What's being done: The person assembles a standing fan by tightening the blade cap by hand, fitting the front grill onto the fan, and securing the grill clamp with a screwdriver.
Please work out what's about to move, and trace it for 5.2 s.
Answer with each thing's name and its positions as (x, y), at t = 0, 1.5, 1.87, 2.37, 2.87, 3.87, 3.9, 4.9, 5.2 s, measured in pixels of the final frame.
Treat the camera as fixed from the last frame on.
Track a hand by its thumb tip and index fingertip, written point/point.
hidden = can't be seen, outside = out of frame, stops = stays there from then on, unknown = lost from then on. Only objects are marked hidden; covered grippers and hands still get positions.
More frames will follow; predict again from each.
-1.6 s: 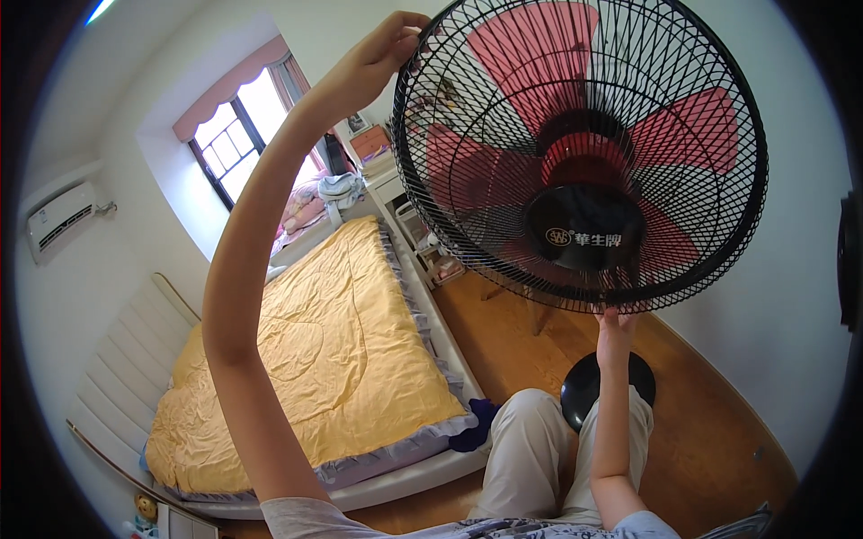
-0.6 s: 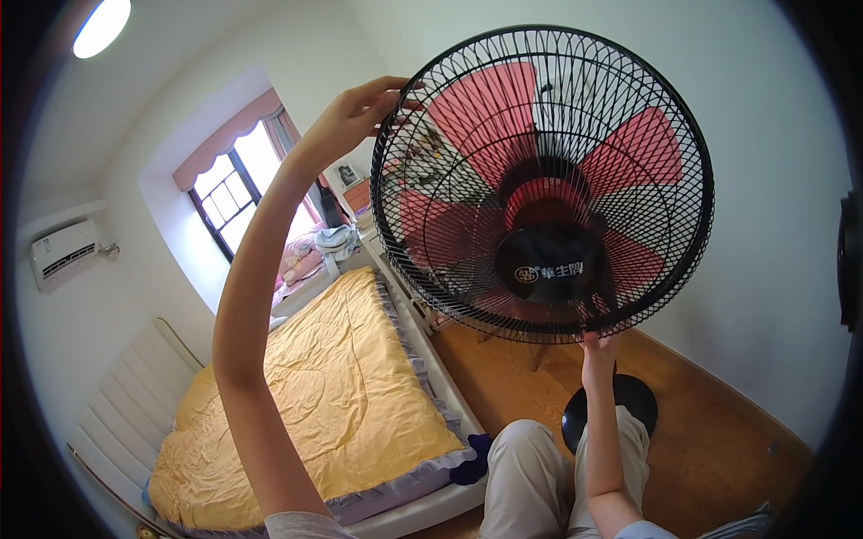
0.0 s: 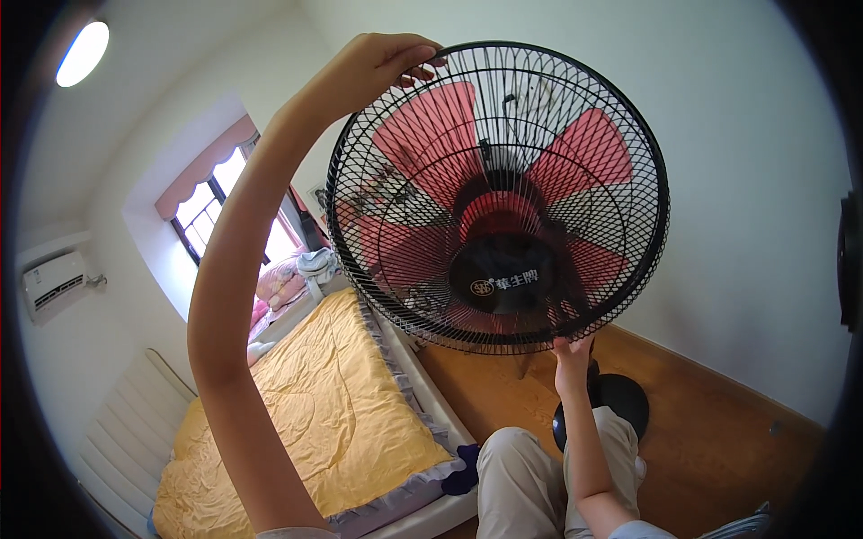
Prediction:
black wire front fan grill: (503, 256) (510, 258) (506, 260) (517, 264) (500, 272) (581, 254) (580, 252) (554, 261) (554, 257)
left hand: (427, 51)/(438, 51) (574, 69)/(551, 70) (548, 66)/(541, 66) (599, 87)/(560, 85) (599, 389)/(603, 346) (520, 358)/(532, 331) (519, 357)/(532, 330) (496, 349)/(487, 324) (496, 350)/(495, 321)
right hand: (558, 339)/(590, 305) (551, 338)/(581, 300) (547, 337)/(579, 300) (551, 338)/(581, 300) (557, 338)/(585, 299) (666, 259)/(659, 244) (667, 260)/(660, 245) (611, 335)/(599, 308) (601, 336)/(595, 307)

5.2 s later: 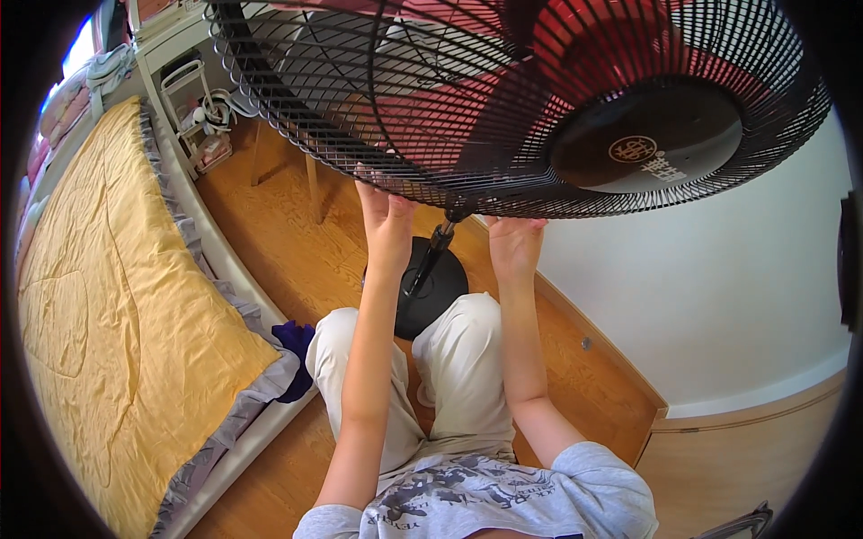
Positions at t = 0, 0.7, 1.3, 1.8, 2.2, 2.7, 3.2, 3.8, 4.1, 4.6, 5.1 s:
black wire front fan grill: (631, 124) (641, 148) (652, 146) (645, 137) (665, 173) stops
yellow and black screwdriver: hidden hidden hidden hidden hidden hidden hidden (328, 208) (410, 197) (385, 197) (430, 207)
left hand: (397, 201)/(376, 148) (402, 173)/(418, 136) (410, 163)/(427, 141) (393, 145)/(416, 114) (356, 300)/(355, 301) (245, 317)/(241, 317) (261, 309)/(256, 312) (336, 218)/(322, 215) (401, 193)/(411, 186) (366, 189)/(360, 183) (430, 210)/(415, 193)
right hand: (545, 223)/(530, 180) (570, 204)/(546, 168) (550, 187)/(529, 162) (568, 198)/(546, 146) (516, 183)/(495, 167) (502, 181)/(489, 180) (506, 189)/(488, 164) (556, 215)/(516, 163) (595, 203)/(553, 155) (606, 208)/(568, 160) (598, 196)/(571, 162)

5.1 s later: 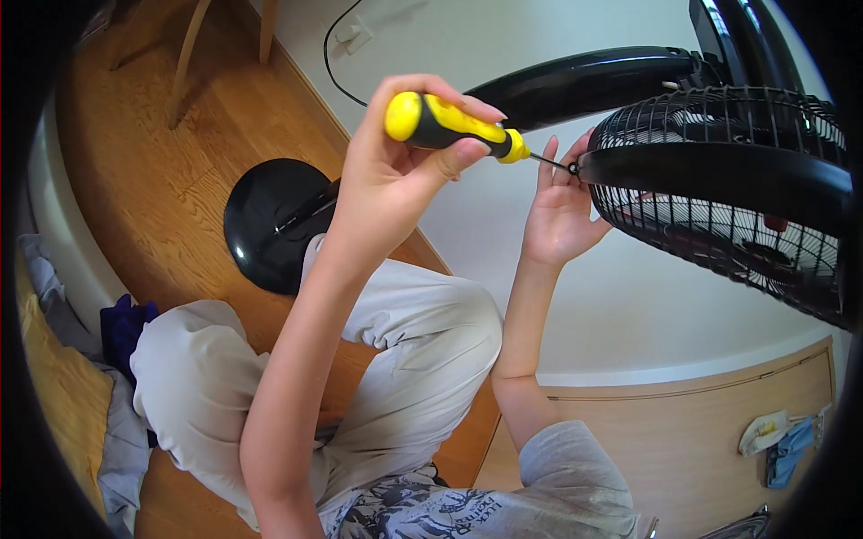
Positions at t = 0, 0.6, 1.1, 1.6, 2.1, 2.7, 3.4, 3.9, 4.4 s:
yellow and black screwdriver: (483, 137) (421, 185) (480, 262) (535, 267) (546, 224) (539, 192) (592, 173) (599, 185) (598, 180)
left hand: (483, 143)/(457, 99) (392, 200)/(368, 172) (444, 276)/(434, 261) (418, 97)/(413, 45) (438, 60)/(439, 37) (439, 10)/(462, 14) outside outside outside/(495, 2)
right hand: (627, 198)/(605, 148) (627, 219)/(584, 144) (484, 287)/(466, 243) (539, 284)/(531, 262) (527, 251)/(551, 240) (521, 219)/(533, 210) (568, 201)/(589, 182) (588, 196)/(599, 183) (626, 183)/(636, 173)

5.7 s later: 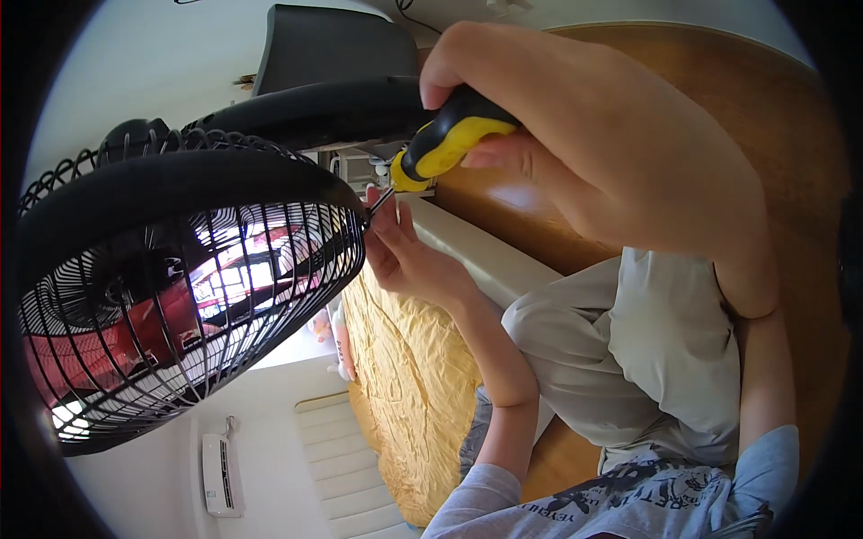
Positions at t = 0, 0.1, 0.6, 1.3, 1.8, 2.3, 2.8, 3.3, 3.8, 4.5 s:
yellow and black screwdriver: (429, 154) (423, 159) (424, 185) (399, 195) (404, 196) (372, 230) (382, 207) (404, 173) (387, 124) (435, 127)
left hand: (376, 218)/(373, 202) (373, 219)/(375, 200) (384, 206)/(385, 197) (372, 203)/(391, 199) (373, 213)/(374, 191) (368, 208)/(375, 219) (360, 211)/(369, 223) (367, 210)/(373, 222) (371, 212)/(373, 223) (367, 223)/(381, 234)
right hand: (501, 136)/(481, 100) (505, 136)/(488, 98) (478, 182)/(477, 143) (452, 205)/(485, 172) (429, 191)/(496, 177) (366, 205)/(431, 166) (421, 183)/(465, 172) (371, 129)/(464, 93) (380, 188)/(371, 186) (474, 109)/(443, 104)

